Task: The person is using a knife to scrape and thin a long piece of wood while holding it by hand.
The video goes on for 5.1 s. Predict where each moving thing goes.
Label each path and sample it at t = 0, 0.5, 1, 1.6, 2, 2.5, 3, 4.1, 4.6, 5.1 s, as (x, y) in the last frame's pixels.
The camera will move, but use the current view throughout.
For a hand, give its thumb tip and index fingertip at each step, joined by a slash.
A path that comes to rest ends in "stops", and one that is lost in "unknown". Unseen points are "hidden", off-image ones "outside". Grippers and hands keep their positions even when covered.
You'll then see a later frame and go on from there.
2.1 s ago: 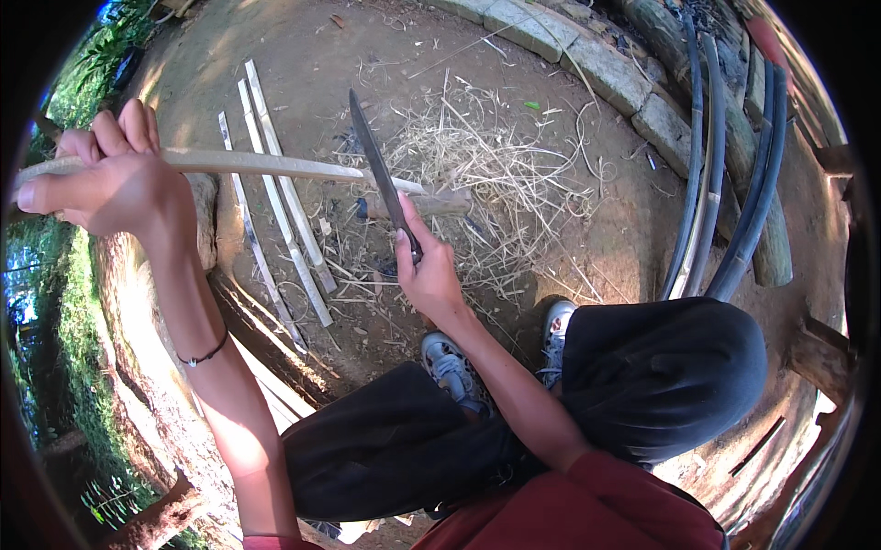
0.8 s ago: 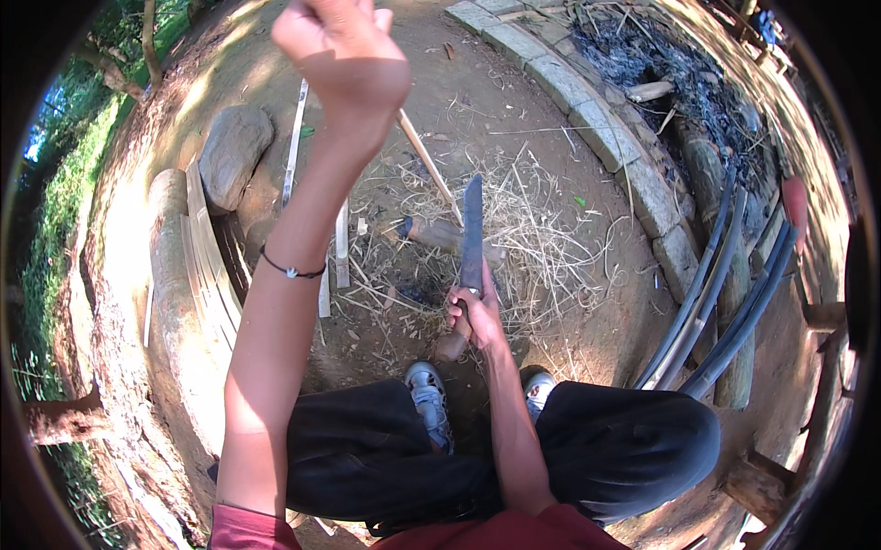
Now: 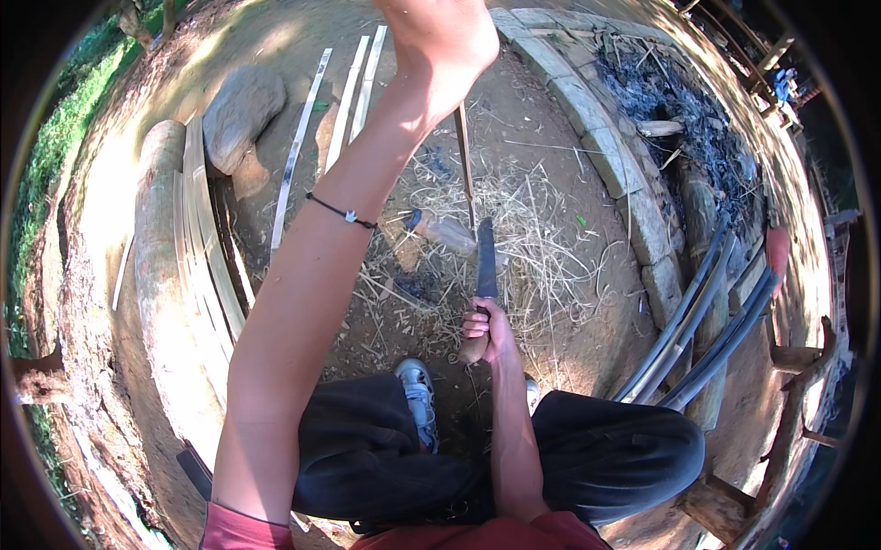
long knife with wooden handle: (486, 282) (502, 241) (486, 228) (457, 207) (467, 222) (477, 237) (464, 253) (494, 250) (480, 238) (488, 233)
long pale bamboo strip: (460, 117) (450, 127) (445, 118) (420, 94) (452, 91) hidden hidden (535, 138) (510, 115) (490, 98)
right hand: (476, 298)/(474, 306) (484, 264)/(485, 272) (465, 248)/(474, 263) (447, 262)/(454, 286) (451, 272)/(452, 294) (452, 280)/(452, 299) (441, 288)/(440, 302) (487, 279)/(506, 251) (474, 277)/(501, 238) (476, 283)/(506, 238)

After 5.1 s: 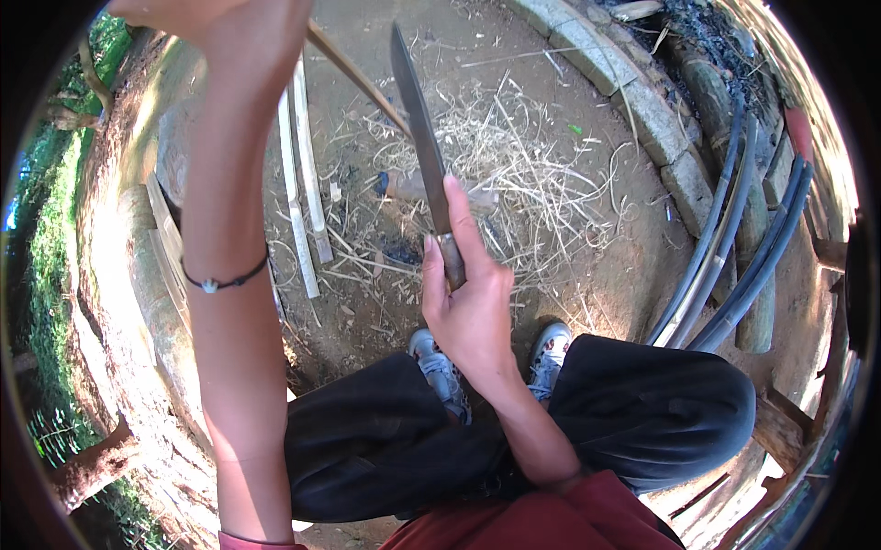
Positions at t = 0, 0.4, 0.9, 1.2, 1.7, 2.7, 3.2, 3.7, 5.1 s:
long knife with wooden handle: (435, 186) (445, 178) (463, 185) (453, 182) (455, 191) (442, 188) (435, 192) (468, 213) (452, 209)
long pale bamboo strip: (319, 39) (368, 55) (423, 33) (324, 14) (316, 48) (297, 61) (268, 69) (311, 43) (293, 39)
right hand: (439, 249)/(460, 185) (447, 243)/(466, 184) (459, 244)/(485, 192) (453, 237)/(476, 184) (446, 244)/(470, 195) (439, 245)/(462, 200) (432, 251)/(453, 203) (447, 251)/(469, 209) (446, 256)/(467, 218)

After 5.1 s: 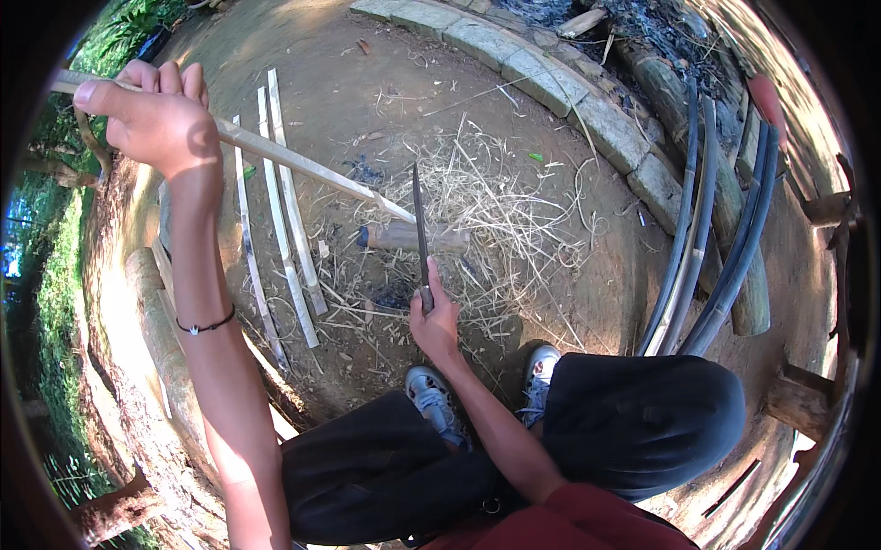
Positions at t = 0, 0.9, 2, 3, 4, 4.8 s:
long knife with wooden handle: (423, 254) (414, 240) (430, 245) (663, 110) (553, 153) (492, 192)
long pale bamboo strip: (248, 140) (279, 147) (260, 119) hidden hidden hidden
right hand: (423, 299)/(437, 261) (411, 288)/(429, 241) (423, 287)/(444, 248) (674, 169)/(668, 137) (580, 173)/(566, 150) (514, 286)/(518, 226)

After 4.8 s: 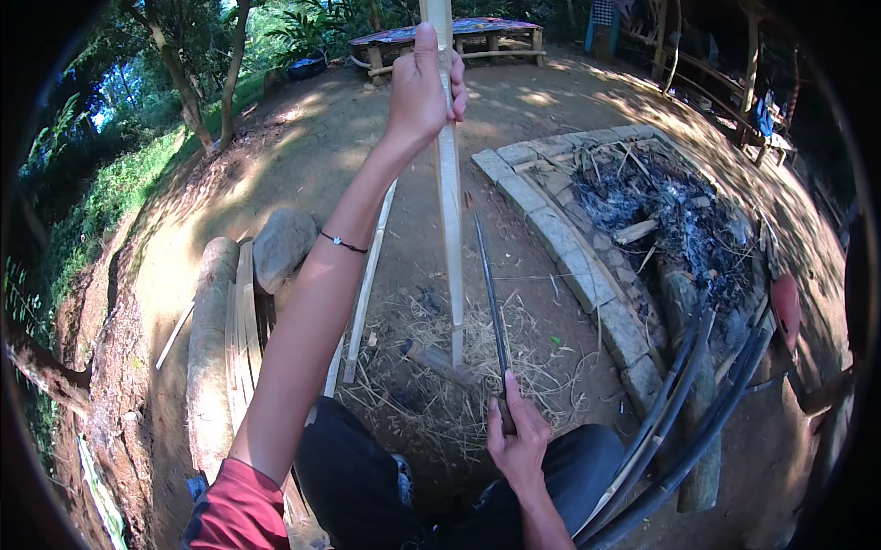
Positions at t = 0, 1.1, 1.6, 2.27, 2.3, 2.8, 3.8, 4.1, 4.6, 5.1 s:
long knife with wooden handle: (501, 351) (456, 273) (456, 285) (431, 283) (429, 284) (405, 306) (454, 314) (450, 325) (464, 330) (454, 340)
long pale bamboo strip: (446, 151) (416, 164) (408, 179) (400, 197) (398, 198) (368, 192) (414, 190) (423, 187) (440, 186) (426, 181)
left hand: (421, 24)/(455, 78) (407, 3)/(422, 58) outside/(403, 55) (367, 1)/(383, 71) outside/(384, 70) (320, 17)/(342, 78) outside/(397, 66) outside/(423, 62) outside/(429, 68) outside/(420, 58)
right hand: (493, 405)/(506, 372) (443, 314)/(473, 259) (441, 318)/(465, 274) (418, 334)/(440, 294) (416, 333)/(438, 292) (391, 347)/(416, 300) (439, 345)/(464, 307) (439, 353)/(461, 322) (448, 351)/(467, 319) (447, 360)/(465, 329)

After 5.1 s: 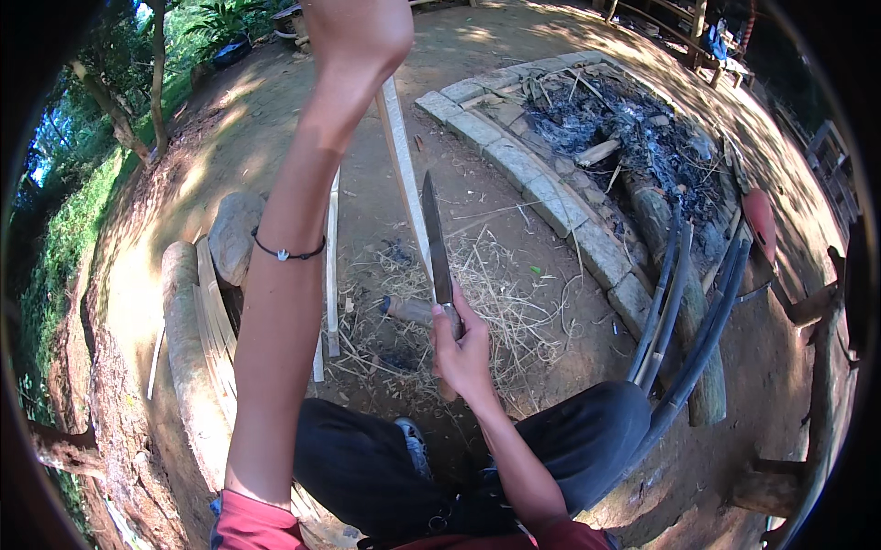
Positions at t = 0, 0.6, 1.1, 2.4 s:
long knife with wooden handle: (442, 286) (437, 277) (444, 287) (425, 276)
long pale bamboo strip: (391, 110) (363, 106) (359, 117) (346, 111)
right hand: (440, 308)/(452, 272) (436, 314)/(448, 283) (434, 315)/(449, 286) (424, 326)/(444, 285)

